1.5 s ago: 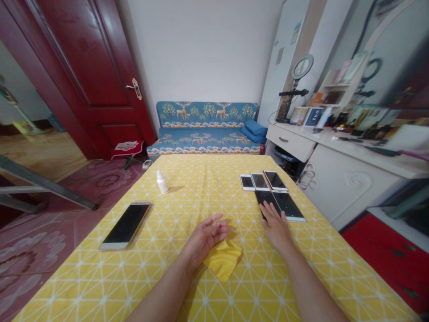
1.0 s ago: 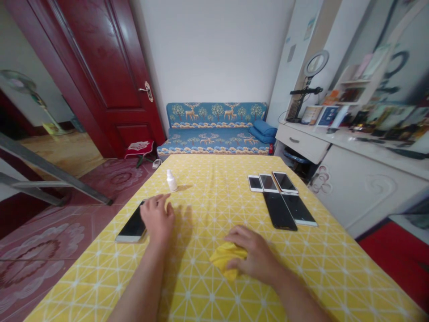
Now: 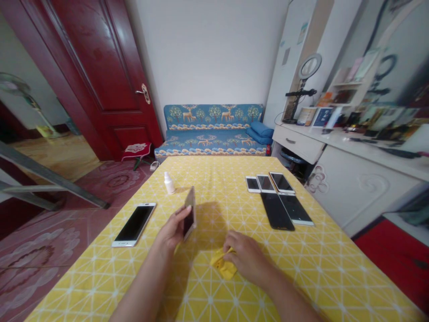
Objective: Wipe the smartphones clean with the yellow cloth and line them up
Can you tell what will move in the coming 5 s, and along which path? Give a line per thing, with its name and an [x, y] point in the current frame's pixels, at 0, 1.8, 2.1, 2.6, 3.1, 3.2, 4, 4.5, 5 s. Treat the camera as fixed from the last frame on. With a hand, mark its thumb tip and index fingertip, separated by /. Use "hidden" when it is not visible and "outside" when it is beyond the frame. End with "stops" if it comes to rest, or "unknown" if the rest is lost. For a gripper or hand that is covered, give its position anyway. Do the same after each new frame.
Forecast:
yellow cloth: [223, 263] [215, 244] [205, 254] [227, 233] [250, 222] [248, 221] [236, 225] [207, 257] [203, 256]
gold smartphone: [189, 215] [231, 227] [215, 223] [223, 229] [230, 249] [229, 249] [219, 244] [212, 230] [218, 230]
left hand: [193, 208]/[191, 205] [220, 223]/[232, 228] [207, 214]/[228, 219] [216, 218]/[222, 216] [231, 230]/[237, 225] [232, 233]/[242, 236] [219, 223]/[242, 227] [206, 218]/[231, 224] [212, 218]/[230, 226]
right hand: [228, 255]/[226, 254] [225, 246]/[214, 237] [216, 252]/[204, 251] [238, 232]/[230, 230] [253, 220]/[249, 221] [251, 219]/[247, 219] [243, 224]/[237, 218] [219, 253]/[206, 251] [213, 256]/[202, 251]

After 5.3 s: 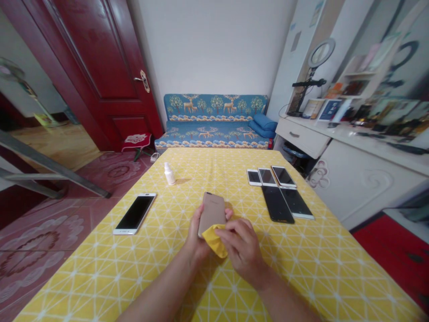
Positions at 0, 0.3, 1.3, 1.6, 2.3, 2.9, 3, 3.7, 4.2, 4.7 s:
yellow cloth: [215, 240] [223, 229] [211, 251] stops
gold smartphone: [212, 216] [229, 237] [223, 217] [233, 211] [259, 203] stops
left hand: [206, 204]/[226, 209] [224, 213]/[238, 227] [221, 218]/[214, 200] [232, 213]/[225, 198] [261, 228]/[262, 211] [258, 220]/[265, 210] [260, 220]/[267, 212] [263, 222]/[261, 204] [258, 220]/[266, 210] [258, 221]/[266, 210]
right hand: [225, 238]/[213, 233] [232, 227]/[222, 218] [238, 218]/[234, 211] [288, 204]/[288, 199] [277, 209]/[280, 199] [282, 211]/[289, 203] [281, 211]/[288, 202] [275, 216]/[278, 203] [284, 213]/[287, 203] [294, 203]/[302, 200]

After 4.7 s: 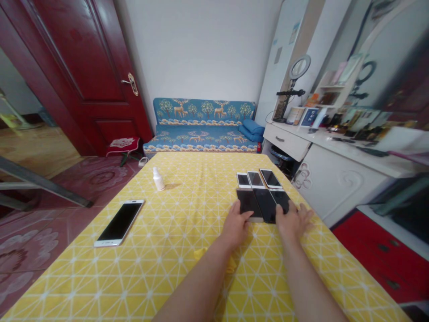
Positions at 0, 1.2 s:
yellow cloth: [201, 256] [212, 262]
left hand: [247, 223]/[255, 212] [142, 218]/[120, 221]
right hand: [280, 204]/[288, 200] [219, 265]/[216, 259]

